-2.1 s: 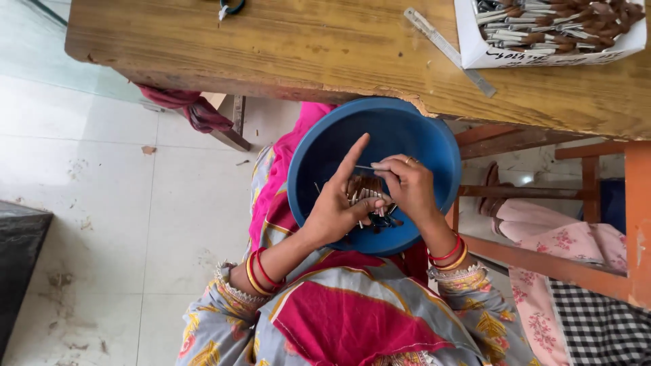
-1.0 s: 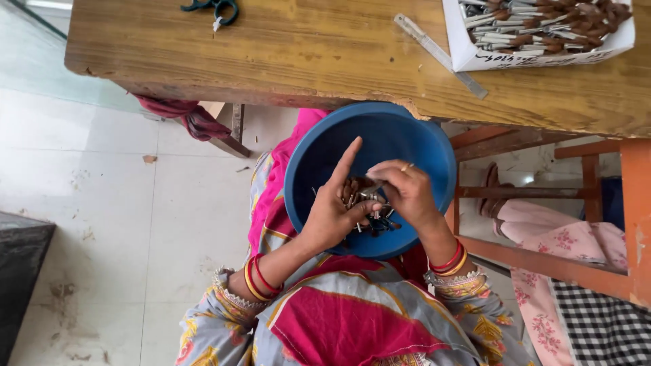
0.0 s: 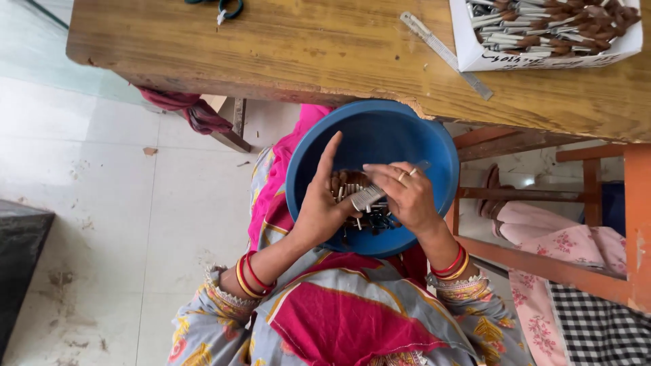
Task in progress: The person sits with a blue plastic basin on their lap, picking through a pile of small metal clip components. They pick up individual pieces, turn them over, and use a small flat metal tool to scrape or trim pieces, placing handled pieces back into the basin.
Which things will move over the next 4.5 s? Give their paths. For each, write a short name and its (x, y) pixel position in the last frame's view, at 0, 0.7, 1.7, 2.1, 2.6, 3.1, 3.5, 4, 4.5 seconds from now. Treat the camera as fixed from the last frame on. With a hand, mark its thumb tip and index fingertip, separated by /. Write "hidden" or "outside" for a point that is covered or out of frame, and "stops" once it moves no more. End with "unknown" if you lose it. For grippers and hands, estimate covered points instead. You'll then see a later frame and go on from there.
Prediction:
flat metal comb: (384, 187) (346, 187) (367, 157) (373, 178) (373, 185) (371, 173) (375, 190) (377, 189) (384, 168)
bunch of brown brush heads with metal ferrules: (350, 188) (359, 216) (340, 192) (339, 186) (343, 193) (358, 194) (349, 186) (347, 190) (362, 200)
left hand: (369, 200)/(343, 136) (360, 198)/(366, 191) (343, 184)/(344, 161) (351, 190)/(338, 146) (363, 205)/(339, 141) (370, 205)/(345, 137) (370, 203)/(338, 134) (371, 202)/(338, 134) (370, 210)/(354, 139)
right hand: (382, 178)/(369, 169) (350, 238)/(353, 182) (379, 184)/(370, 166) (381, 189)/(379, 179) (385, 180)/(379, 177) (386, 175)/(381, 172) (391, 178)/(388, 180) (388, 180)/(389, 177) (398, 169)/(396, 168)

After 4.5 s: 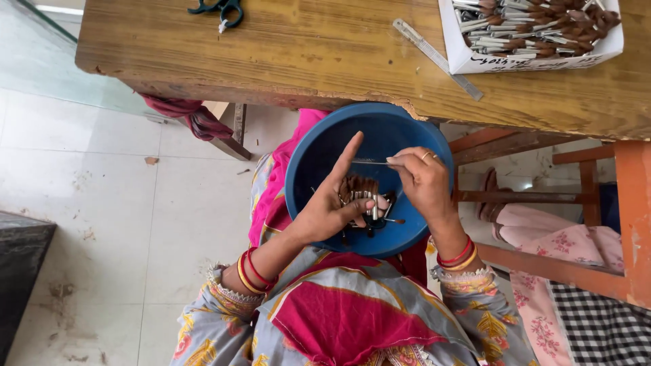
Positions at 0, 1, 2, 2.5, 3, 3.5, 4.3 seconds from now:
flat metal comb: (382, 164) hidden (345, 207) (391, 160) (416, 153) (434, 157) (379, 160)
bunch of brown brush heads with metal ferrules: (361, 193) (372, 174) hidden hidden hidden hidden hidden
left hand: (369, 203)/(355, 134) (390, 181)/(386, 137) outside (353, 178)/(354, 163) (357, 209)/(362, 192) (381, 204)/(399, 182) (363, 178)/(357, 170)
right hand: (396, 165)/(395, 164) (369, 196)/(366, 190) (359, 217)/(362, 207) (385, 174)/(389, 159) (403, 164)/(405, 151) (417, 165)/(418, 151) (375, 174)/(378, 148)

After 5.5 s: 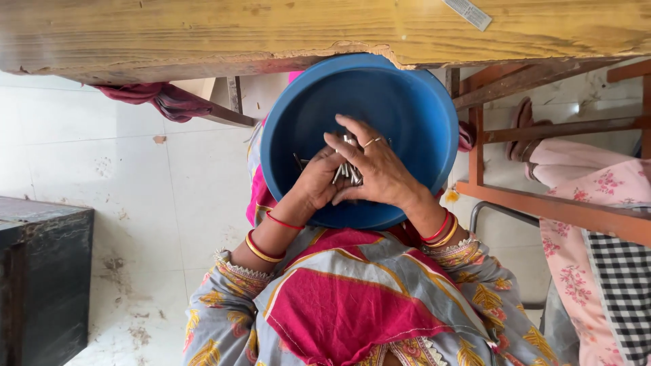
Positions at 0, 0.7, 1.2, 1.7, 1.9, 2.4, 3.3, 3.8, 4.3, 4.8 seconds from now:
bunch of brown brush heads with metal ferrules: (345, 166) hidden hidden hidden hidden (371, 173) (339, 165) (345, 167) (362, 167) (375, 140)
left hand: (344, 143)/(356, 137) (341, 185)/(341, 183) unknown
right hand: (339, 185)/(329, 139) (348, 156)/(346, 128) (347, 176)/(337, 158) (337, 157)/(338, 160) (345, 175)/(340, 160) (368, 184)/(353, 127) (329, 200)/(315, 147) (336, 182)/(329, 144) (357, 153)/(376, 161) (379, 110)/(387, 130)

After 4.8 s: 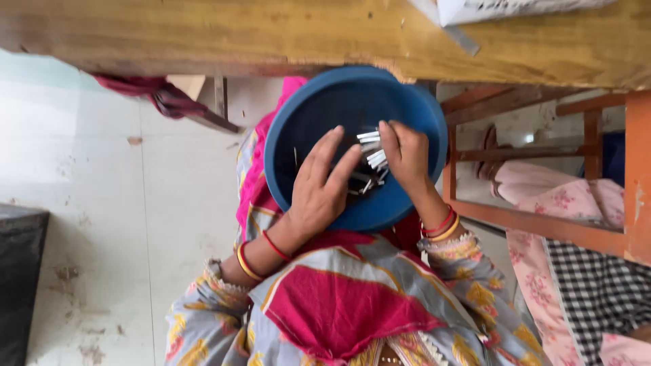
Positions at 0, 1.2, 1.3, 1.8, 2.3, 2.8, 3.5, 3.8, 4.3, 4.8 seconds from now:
bunch of brown brush heads with metal ferrules: (376, 148) (358, 184) (343, 176) (348, 169) (342, 174) (348, 190) (385, 143) (379, 144) (362, 158) (379, 153)
left hand: (335, 177)/(350, 144) (372, 195)/(374, 187) (362, 181)/(370, 157) (359, 174)/(341, 127) (356, 187)/(333, 125) (356, 187)/(358, 164) (347, 164)/(354, 142) (335, 181)/(351, 153) (360, 164)/(362, 154) (346, 163)/(339, 156)
right hand: (383, 122)/(387, 140) (354, 154)/(370, 158) (373, 136)/(388, 142) (375, 188)/(343, 171) (374, 191)/(344, 184) (336, 213)/(329, 160) (388, 124)/(401, 140) (389, 124)/(389, 141) (378, 132)/(368, 149) (390, 125)/(376, 138)

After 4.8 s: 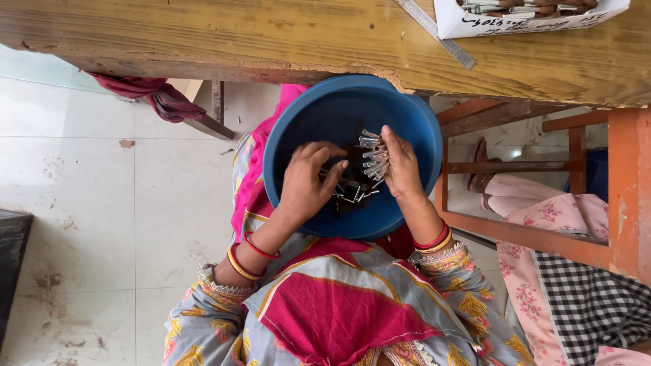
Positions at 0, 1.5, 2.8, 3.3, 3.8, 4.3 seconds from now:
flat metal comb: hidden hidden (362, 165) (362, 168) (364, 155) (378, 150)
bunch of brown brush heads with metal ferrules: (378, 156) (326, 178) (343, 170) (334, 167) (348, 173) (353, 177)
left hand: (346, 164)/(339, 157) (331, 163)/(332, 148) (356, 177)/(328, 115) (352, 177)/(329, 115) (359, 184)/(340, 119) (364, 184)/(340, 120)
right hand: (389, 128)/(375, 141) (343, 188)/(341, 185) (372, 157)/(364, 154) (369, 157)/(364, 154) (371, 160)/(365, 158) (370, 150)/(363, 147)

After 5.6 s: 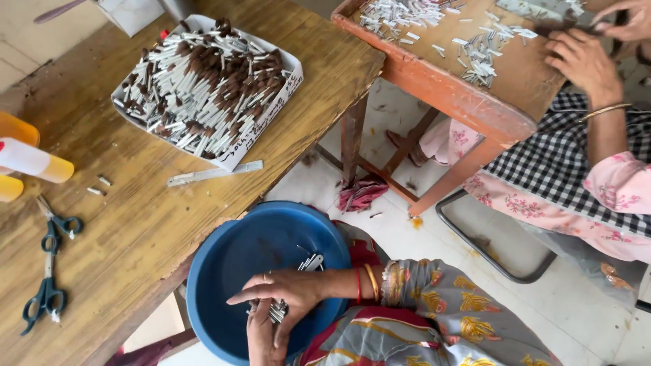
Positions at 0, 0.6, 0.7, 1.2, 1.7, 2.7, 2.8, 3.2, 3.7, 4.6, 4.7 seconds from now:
flat metal comb: (311, 265) (311, 265) (308, 261) (288, 236) (320, 275) (303, 266) (307, 247) (301, 273) (300, 266) (301, 267) (292, 262)
bunch of brown brush heads with metal ferrules: (275, 307) (255, 317) (249, 322) (245, 322) (223, 335) (254, 307) (264, 309) (246, 316) (256, 311) (248, 316) (266, 309)
left hand: (258, 292)/(265, 279) (250, 306)/(245, 291) (239, 309)/(236, 299) (236, 310)/(234, 306) (211, 325)/(207, 318) (265, 302)/(232, 280) (275, 304)/(231, 278) (264, 308)/(212, 288) (269, 307)/(218, 284) (269, 308)/(216, 287) (280, 307)/(227, 282)
right hand: (280, 345)/(232, 303) (264, 288)/(258, 280) (286, 296)/(281, 288) (292, 249)/(268, 243) (317, 274)/(296, 278) (279, 279)/(267, 293) (275, 268)/(266, 274) (270, 285)/(265, 285) (273, 280)/(264, 282) (269, 287)/(266, 292) (265, 276)/(261, 280)

